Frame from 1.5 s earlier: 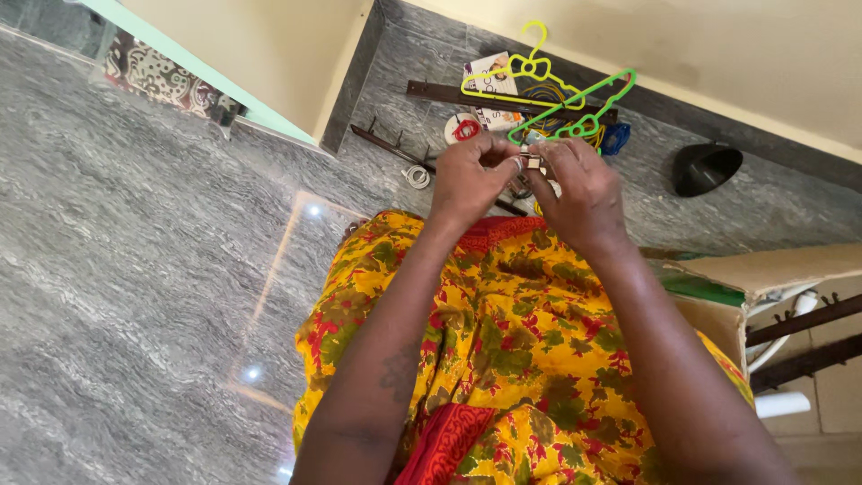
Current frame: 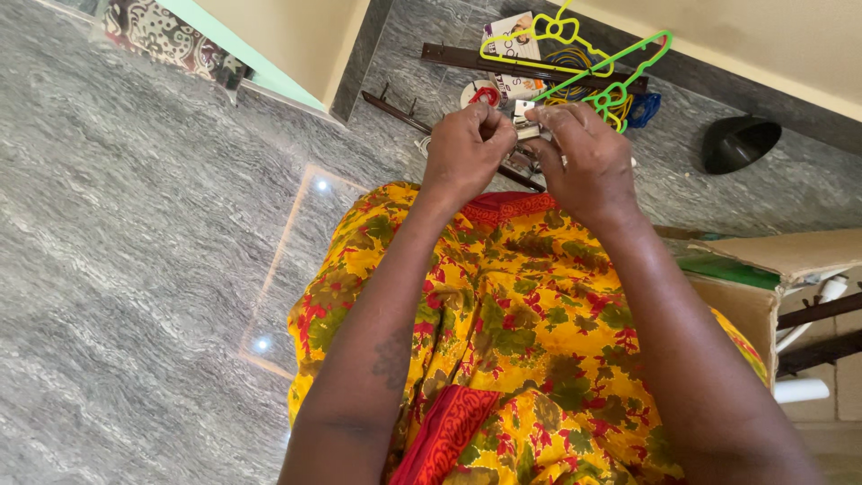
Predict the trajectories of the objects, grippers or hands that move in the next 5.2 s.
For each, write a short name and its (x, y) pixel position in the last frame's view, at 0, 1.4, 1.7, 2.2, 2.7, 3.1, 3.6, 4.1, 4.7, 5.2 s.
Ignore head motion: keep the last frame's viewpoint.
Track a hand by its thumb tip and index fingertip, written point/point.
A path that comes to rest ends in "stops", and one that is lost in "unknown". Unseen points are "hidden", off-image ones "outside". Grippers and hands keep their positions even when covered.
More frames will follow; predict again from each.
bunch of metal clips: (525, 127) (537, 130) (544, 128) (551, 124) (554, 123) (544, 137) (528, 145) (534, 151) (549, 157) (552, 161)
left hand: (508, 129)/(504, 135) (524, 118)/(517, 116) (535, 129)/(532, 101) (542, 118)/(537, 96) (546, 116)/(534, 109) (535, 116)/(532, 105) (514, 112)/(515, 109) (528, 122)/(528, 117) (555, 180)/(550, 116) (556, 174)/(556, 142)
right hand: (532, 141)/(534, 112) (545, 126)/(542, 92) (554, 114)/(555, 84) (558, 118)/(566, 84) (564, 128)/(567, 93) (557, 127)/(567, 82) (539, 131)/(553, 93) (548, 135)/(558, 110) (580, 162)/(584, 136) (577, 168)/(587, 138)

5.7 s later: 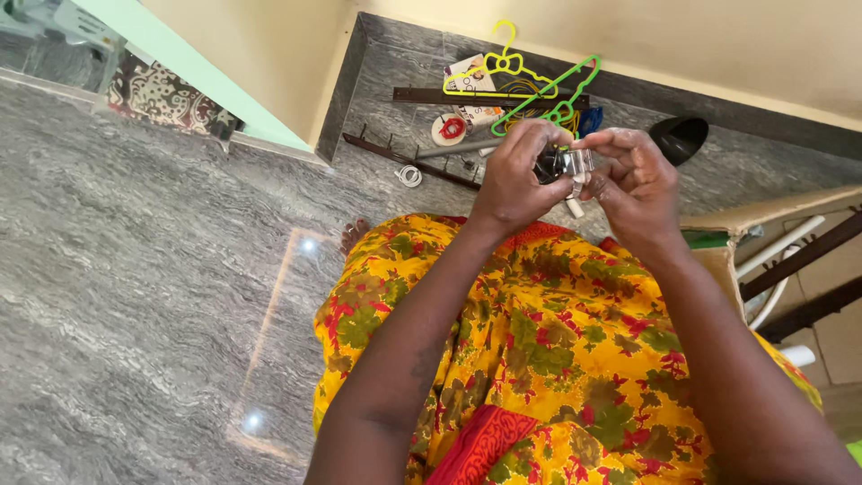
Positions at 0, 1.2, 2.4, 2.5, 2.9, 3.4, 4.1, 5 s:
bunch of metal clips: (566, 164) (561, 163) (515, 159) (524, 154) (532, 160) (540, 151) (540, 156) (521, 156)
left hand: (570, 178)/(562, 140) (546, 168)/(561, 137) (521, 168)/(504, 143) (530, 172)/(512, 149) (535, 165)/(544, 133) (522, 169)/(545, 143) (533, 163)/(544, 144) (506, 132)/(511, 130)
right hand: (586, 174)/(597, 140) (575, 164)/(576, 150) (530, 169)/(536, 168) (540, 161)/(543, 161) (549, 155)/(551, 152) (551, 144)/(551, 153) (565, 141)/(562, 155) (539, 172)/(539, 143)

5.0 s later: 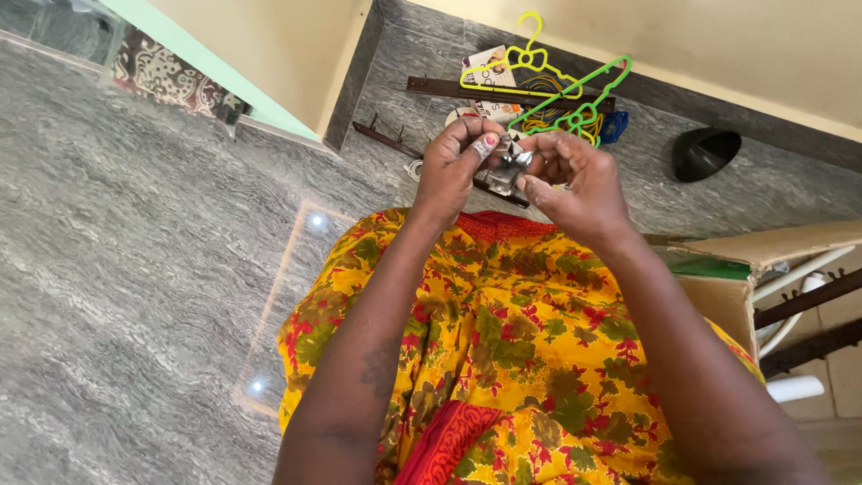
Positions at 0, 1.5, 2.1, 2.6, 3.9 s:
bunch of metal clips: (506, 164) (576, 158) (826, 284) hidden hidden
dark brown hook rail: (418, 156) (418, 156) (418, 156) (418, 156) (428, 176)
left hand: (493, 137)/(499, 135) (537, 138)/(542, 130) (498, 226)/(486, 204) (437, 157)/(435, 137) (428, 221)/(418, 190)
right hand: (522, 183)/(525, 152) (547, 185)/(599, 124) (810, 248)/(824, 222) (619, 203)/(610, 180) (500, 235)/(504, 224)

